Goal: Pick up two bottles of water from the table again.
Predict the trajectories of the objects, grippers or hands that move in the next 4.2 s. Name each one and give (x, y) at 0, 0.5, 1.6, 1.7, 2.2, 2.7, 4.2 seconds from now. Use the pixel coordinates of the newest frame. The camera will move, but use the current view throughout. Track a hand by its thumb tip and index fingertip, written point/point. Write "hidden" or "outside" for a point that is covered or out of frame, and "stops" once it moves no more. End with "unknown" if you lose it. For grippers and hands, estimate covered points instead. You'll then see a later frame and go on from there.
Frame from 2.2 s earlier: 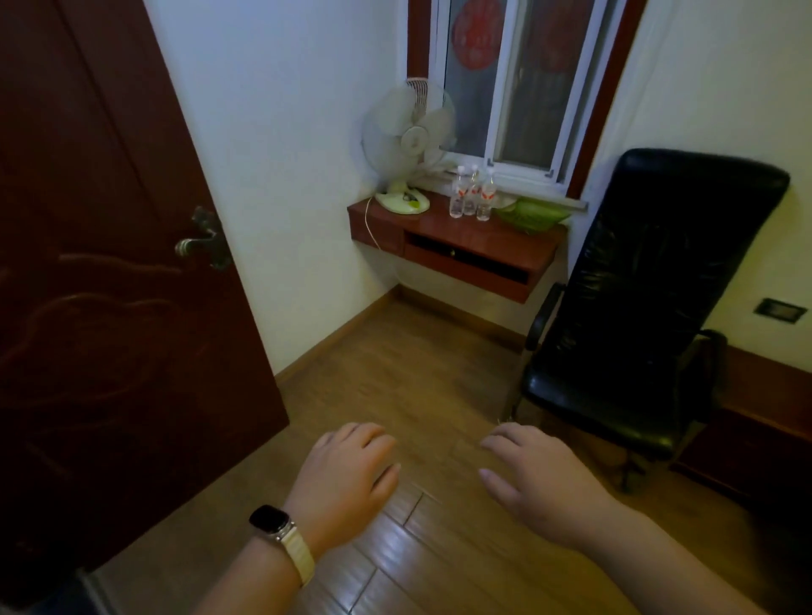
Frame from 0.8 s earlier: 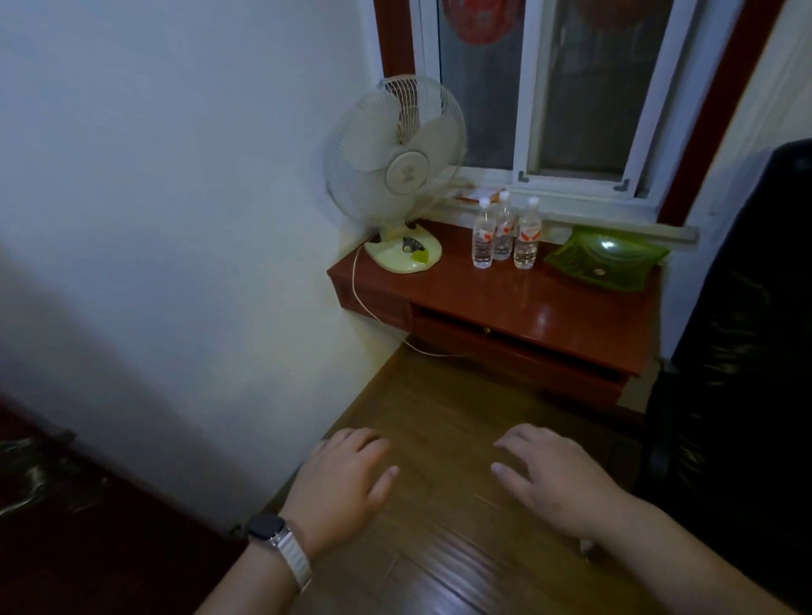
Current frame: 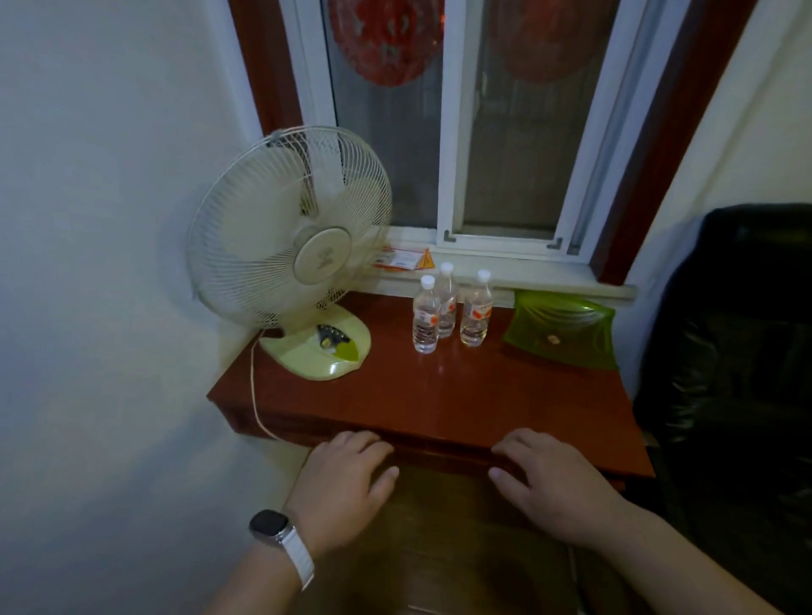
clear water bottle with white cap and red-white label: (425, 317) (425, 317) (424, 315) (424, 315) (421, 312) (421, 294) outside
clear water bottle with white cap and red-white label: (477, 311) (477, 311) (478, 306) (478, 308) (477, 296) (493, 288) outside
left hand: (398, 464)/(400, 437) (417, 356)/(412, 355) (443, 321)/(429, 315) (442, 320)/(427, 313) (435, 321)/(427, 305) (438, 301)/(422, 288) outside
right hand: (486, 466)/(483, 441) (476, 341)/(469, 342) (467, 312)/(484, 302) (465, 313)/(482, 302) (466, 303)/(482, 286) (479, 287)/(494, 276) outside

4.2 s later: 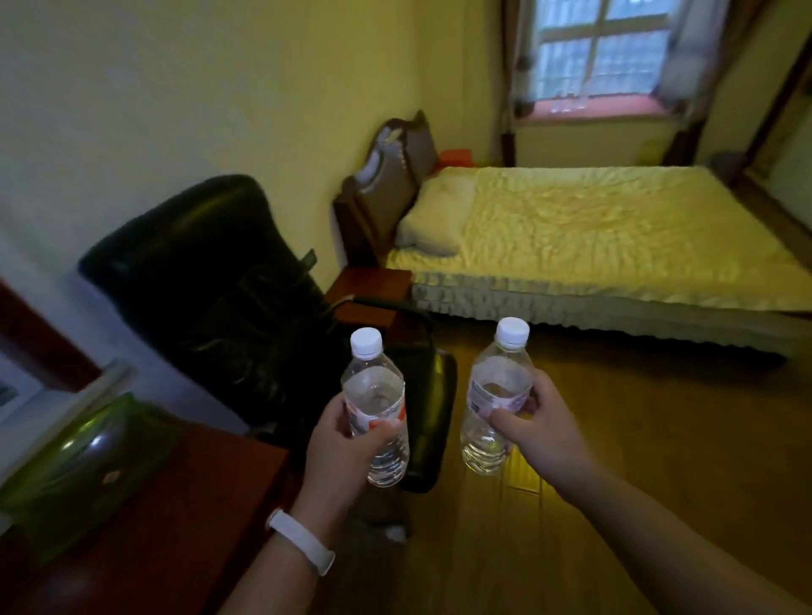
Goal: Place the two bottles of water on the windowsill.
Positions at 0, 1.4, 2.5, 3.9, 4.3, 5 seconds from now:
clear water bottle with white cap and red-white label: (377, 410) (757, 209) outside outside outside outside
clear water bottle with white cap and red-white label: (496, 397) outside outside outside outside outside
left hand: (396, 426)/(382, 391) (759, 240)/(758, 220) outside outside outside outside
right hand: (481, 410)/(500, 371) outside outside outside outside outside

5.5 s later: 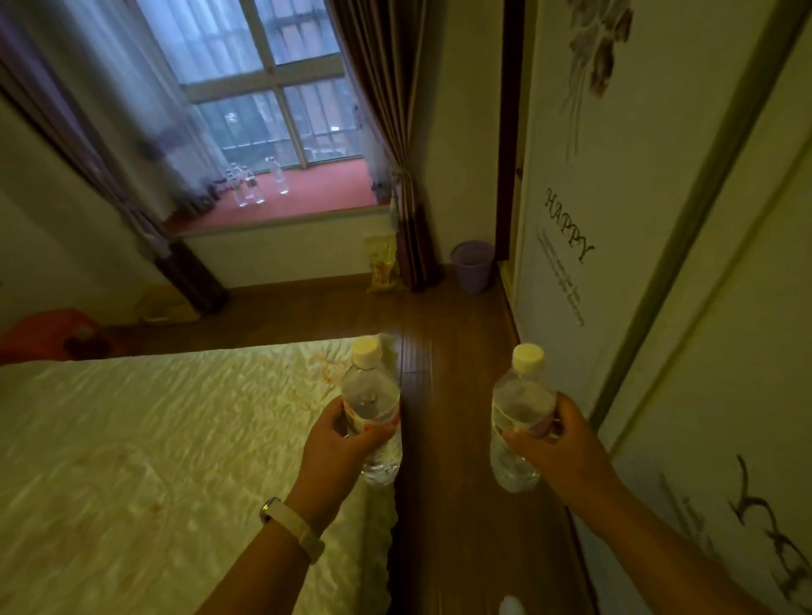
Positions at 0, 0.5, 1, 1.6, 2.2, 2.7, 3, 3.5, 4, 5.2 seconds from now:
clear water bottle with white cap and red-white label: (372, 412) (393, 312) (381, 241) (374, 197) (366, 156) (321, 158) (286, 152) (250, 155) (237, 140) (183, 156)
clear water bottle with white cap and red-white label: (521, 418) (493, 303) (439, 230) (421, 185) (404, 150) (355, 148) (318, 139) (281, 143) (263, 134) (218, 147)
left hand: (390, 429)/(375, 395) (408, 328)/(392, 306) (392, 250)/(382, 239) (382, 205)/(373, 197) (374, 162)/(363, 158) (330, 162)/(320, 159) (296, 158)/(285, 152) (259, 159)/(248, 156) (245, 143)/(234, 141) (191, 160)/(187, 159)
right hand: (501, 433)/(522, 396) (482, 315)/(491, 290) (431, 242)/(440, 225) (416, 192)/(422, 181) (400, 154)/(401, 146) (353, 154)/(354, 147) (318, 146)/(317, 138) (278, 144)/(279, 147) (262, 138)/(260, 135) (215, 153)/(222, 148)

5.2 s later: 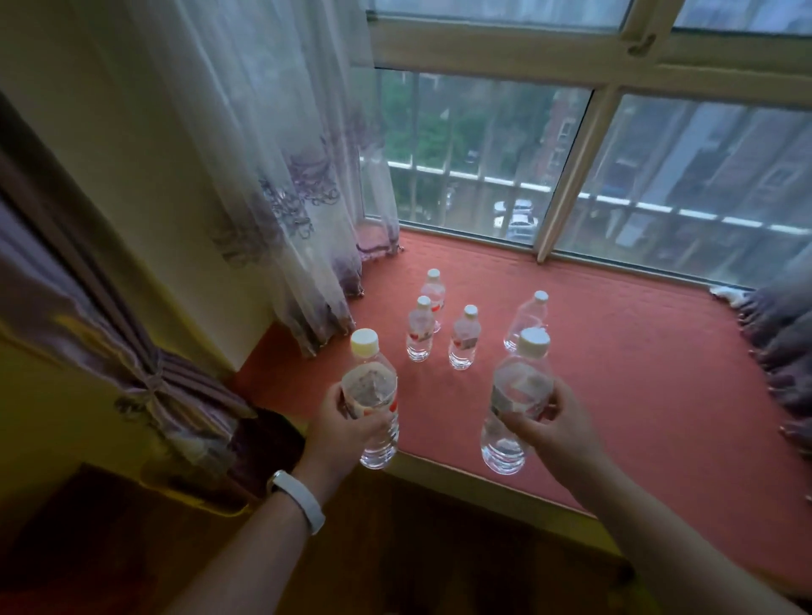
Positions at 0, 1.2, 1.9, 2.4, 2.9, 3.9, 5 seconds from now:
clear water bottle with white cap and red-white label: (370, 399) (412, 370) (409, 361) (409, 359) (409, 359) (409, 359) hidden
clear water bottle with white cap and red-white label: (518, 402) (467, 376) (462, 374) (462, 374) (462, 374) (462, 374) hidden
left hand: (394, 418)/(373, 387) (423, 379)/(411, 364) (419, 368)/(411, 357) (407, 379)/(386, 361) (448, 394)/(438, 365) (776, 613)/(793, 555) unknown
right hand: (499, 421)/(517, 383) (456, 387)/(468, 368) (450, 382)/(466, 367) (461, 393)/(475, 372) (518, 385)/(526, 366) outside unknown

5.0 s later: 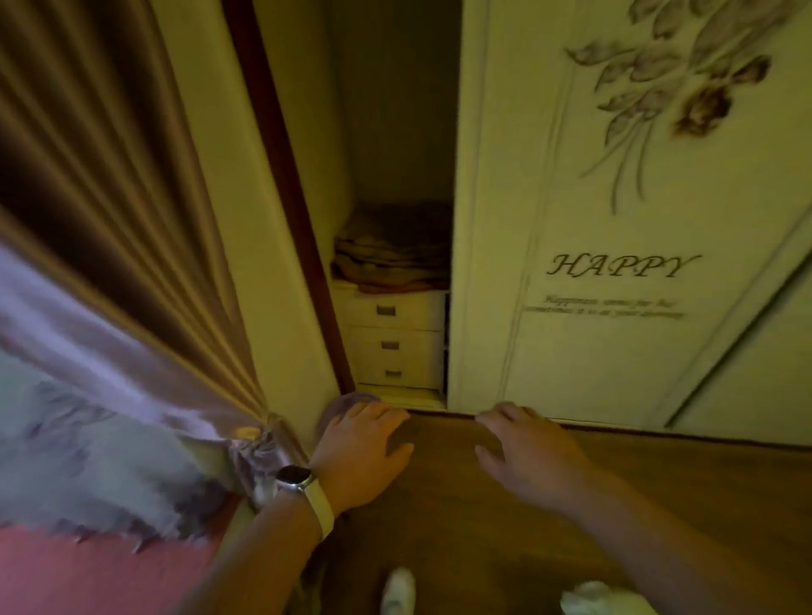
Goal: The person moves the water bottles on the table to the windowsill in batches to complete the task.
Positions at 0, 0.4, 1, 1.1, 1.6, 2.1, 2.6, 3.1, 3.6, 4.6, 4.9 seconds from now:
left hand: (414, 440)/(410, 407) (448, 338)/(454, 321) (566, 307)/(574, 297) (593, 302)/(603, 293) (794, 274)/(793, 286) outside outside outside outside outside outside
right hand: (472, 442)/(473, 409) (502, 344)/(512, 329) (625, 325)/(642, 315) (652, 320)/(669, 312) outside outside outside outside outside outside unknown

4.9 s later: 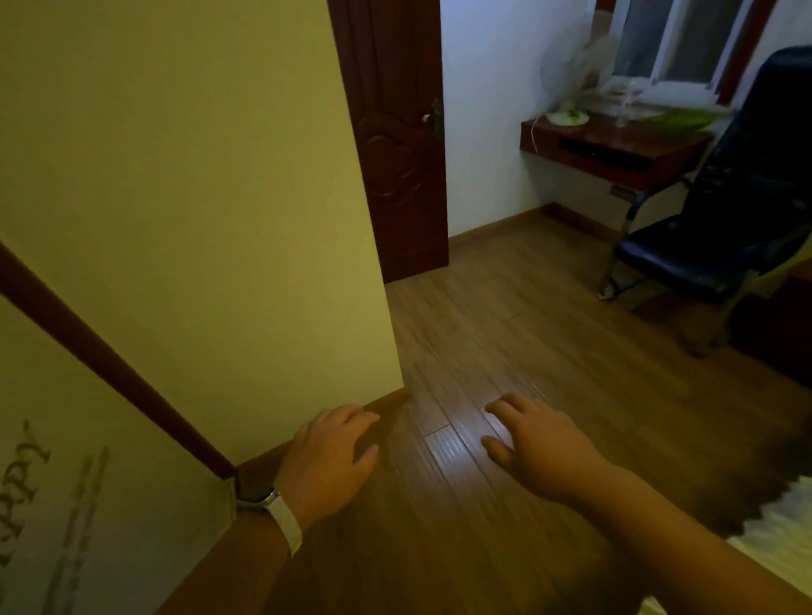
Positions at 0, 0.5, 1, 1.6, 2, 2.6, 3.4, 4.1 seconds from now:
left hand: (377, 439)/(380, 407) (455, 319)/(454, 301) (489, 240)/(493, 235) (533, 196)/(536, 195) (570, 158)/(572, 156) (559, 145)/(558, 147) (574, 108)/(572, 115) (602, 91)/(603, 90)
right hand: (477, 436)/(479, 399) (540, 312)/(544, 290) (544, 243)/(551, 234) (580, 196)/(584, 194) (611, 160)/(614, 158) (591, 143)/(593, 143) (597, 114)/(600, 115) (632, 88)/(634, 88)

